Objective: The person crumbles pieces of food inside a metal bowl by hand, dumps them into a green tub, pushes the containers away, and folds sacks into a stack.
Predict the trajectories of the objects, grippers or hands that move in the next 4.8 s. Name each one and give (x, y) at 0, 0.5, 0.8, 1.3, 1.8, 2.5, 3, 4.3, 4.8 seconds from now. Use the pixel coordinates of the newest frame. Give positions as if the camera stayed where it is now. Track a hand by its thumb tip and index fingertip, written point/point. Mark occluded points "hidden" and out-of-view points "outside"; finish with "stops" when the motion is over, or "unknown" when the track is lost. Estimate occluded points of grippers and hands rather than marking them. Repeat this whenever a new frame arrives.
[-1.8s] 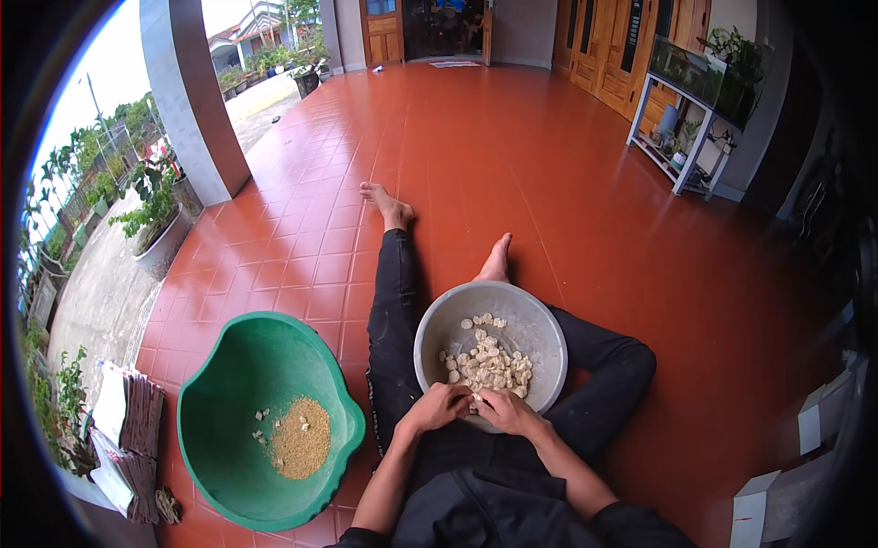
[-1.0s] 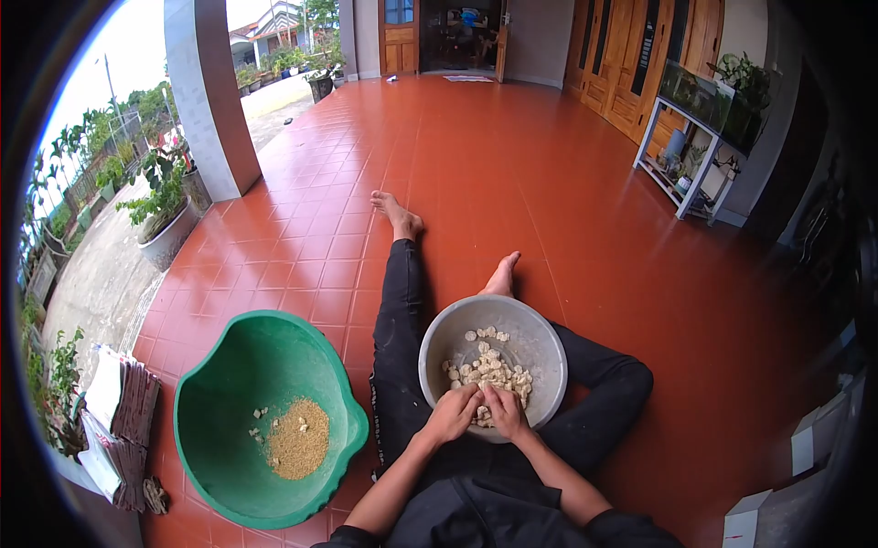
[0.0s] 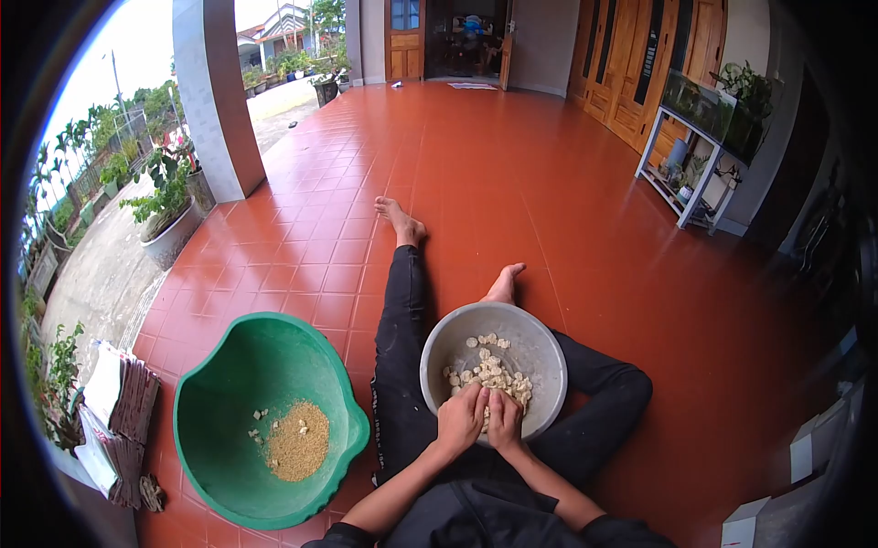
left hand: (488, 390)/(480, 398) (485, 391)/(491, 407) (479, 393)/(486, 407) (487, 392)/(477, 401) (495, 397)/(484, 405) (475, 387)/(478, 399) (468, 383)/(471, 401) (473, 401)/(471, 399) (470, 411)/(469, 409)
right hand: (494, 393)/(489, 402) (489, 401)/(498, 410) (482, 404)/(491, 410) (498, 391)/(491, 404) (510, 376)/(502, 396) (480, 392)/(483, 399) (474, 391)/(479, 402) (481, 401)/(485, 404) (476, 417)/(481, 411)

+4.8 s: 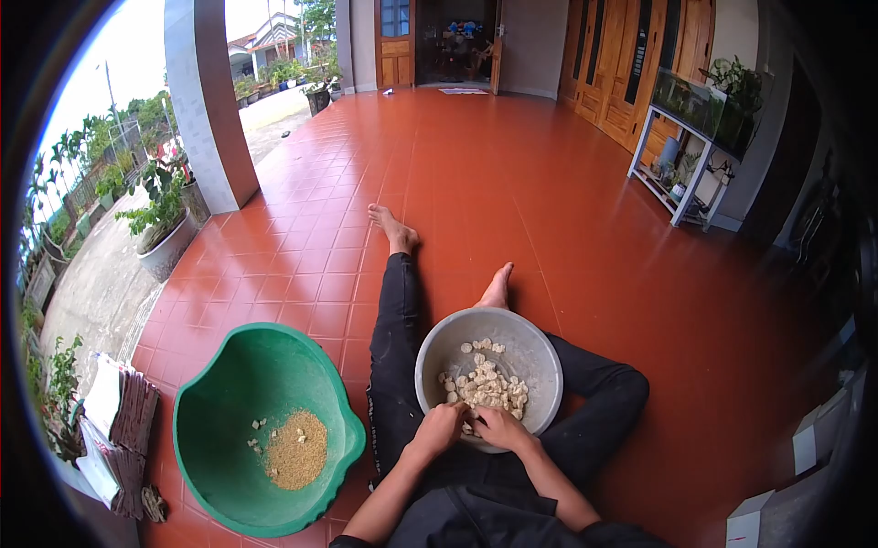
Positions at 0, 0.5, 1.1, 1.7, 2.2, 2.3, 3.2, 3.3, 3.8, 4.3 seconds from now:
left hand: (466, 416)/(464, 414) (463, 420)/(461, 416) (465, 420)/(464, 415) (472, 405)/(466, 406) stops
right hand: (471, 422)/(477, 416) (474, 426)/(473, 419) (471, 419)/(474, 421) (466, 416)/(467, 412) (464, 418)/(465, 424) (465, 417)/(468, 419) (471, 405)/(475, 407) (476, 401)/(476, 409) (482, 395)/(481, 409) (477, 402)/(482, 408)

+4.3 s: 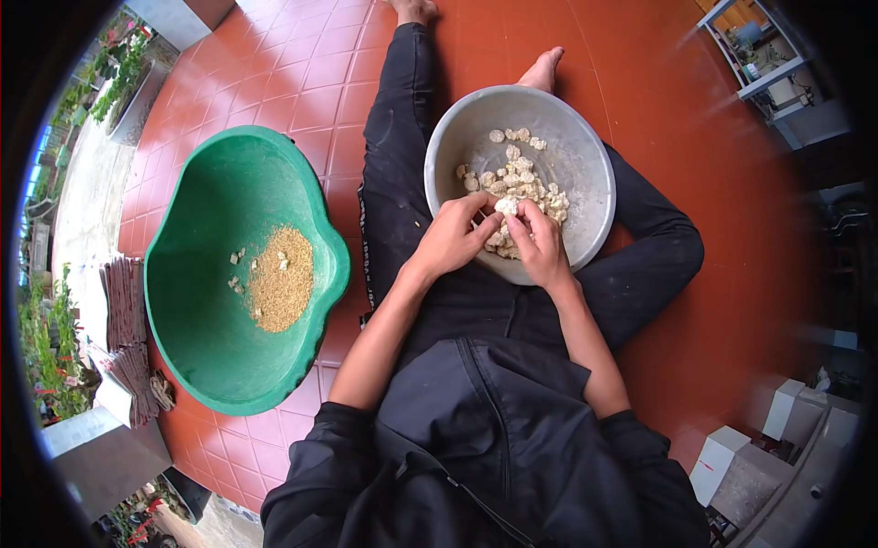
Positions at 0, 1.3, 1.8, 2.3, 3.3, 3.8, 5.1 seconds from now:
right hand: (511, 215)/(516, 224) (508, 217)/(512, 223) (512, 220)/(508, 218) (511, 220)/(513, 222) (504, 236)/(504, 238) (507, 229)/(506, 226) (511, 235)/(514, 234)

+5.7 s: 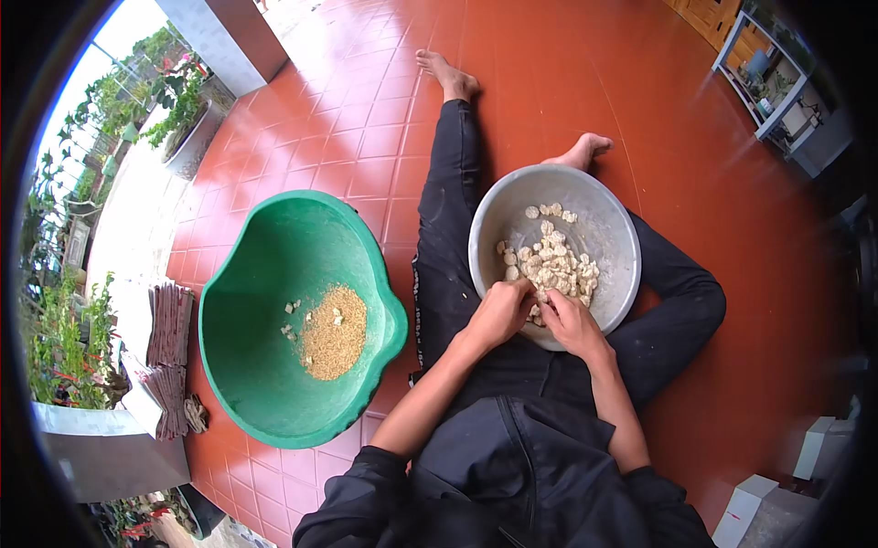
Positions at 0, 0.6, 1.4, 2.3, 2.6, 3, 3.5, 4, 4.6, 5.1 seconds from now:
right hand: (543, 305)/(548, 305) (543, 307)/(549, 305) (542, 296)/(547, 299) (547, 288)/(553, 298) (545, 289)/(550, 299) (547, 288)/(549, 298) (541, 299)/(543, 299) stops

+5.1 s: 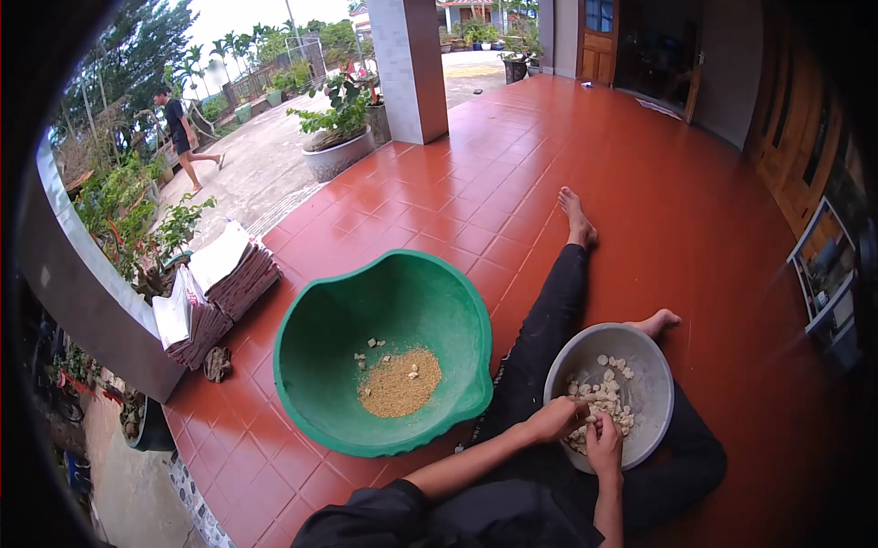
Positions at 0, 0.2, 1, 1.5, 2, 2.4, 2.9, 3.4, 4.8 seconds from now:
metal bowl: (609, 397) (609, 397) (609, 397) (609, 397) (609, 397) (609, 397) (609, 399) (644, 376) (491, 262)
green plastic tub: (384, 353) (384, 353) (384, 353) (384, 353) (384, 353) (384, 353) (384, 353) (387, 357) (405, 338)
pale food pieces: (598, 407) (603, 405) (605, 407) (605, 407) (603, 409) (598, 411) (595, 413) (626, 391) (507, 285)
left hand: (584, 421)/(583, 415) (588, 418)/(594, 407) (588, 415)/(590, 412) (585, 418)/(589, 412) (592, 414)/(599, 401) (588, 387)/(595, 363) (377, 362)/(355, 334) (309, 396)/(295, 387) (324, 329)/(307, 307)
right hand: (591, 424)/(594, 419) (593, 422)/(597, 420) (594, 418)/(590, 421) (588, 424)/(589, 423) (595, 422)/(600, 414) (612, 423)/(638, 401) (644, 434)/(674, 433) (671, 434)/(665, 420) (541, 330)/(563, 284)

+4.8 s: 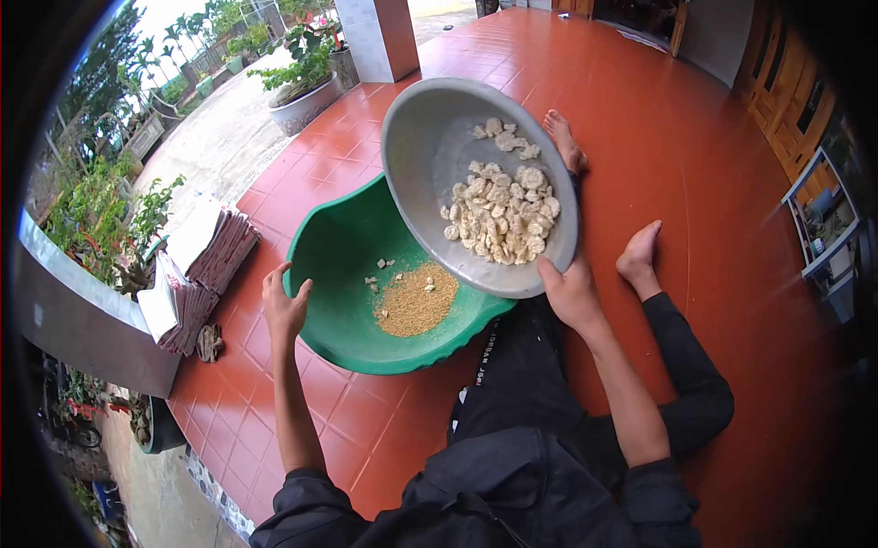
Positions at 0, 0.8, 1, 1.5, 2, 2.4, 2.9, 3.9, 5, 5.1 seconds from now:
metal bowl: (480, 188) (407, 209) (419, 182) (418, 196) (369, 221) (370, 196) (449, 106) stops
green plastic tub: (395, 281) (393, 291) (390, 278) (420, 221) (369, 200) (366, 177) (445, 99) stops
pale food pieces: (502, 210) (402, 287) (388, 268) hidden hidden hidden hidden hidden hidden hidden
left hand: (306, 283)/(286, 263) (336, 332)/(332, 324) (322, 343)/(317, 335) (345, 301)/(343, 286) (327, 268)/(330, 261) (341, 236)/(349, 237) (431, 159)/(436, 160) (369, 359)/(344, 338) (373, 369)/(351, 351) (370, 367)/(349, 347)
right hand: (544, 258)/(564, 206) (503, 250)/(525, 193) (517, 243)/(542, 188) (476, 226)/(498, 207) (528, 371)/(508, 351) (724, 275)/(735, 241) (754, 290)/(760, 279) (481, 108)/(452, 106) (417, 116)/(409, 112) (422, 143)/(418, 142)

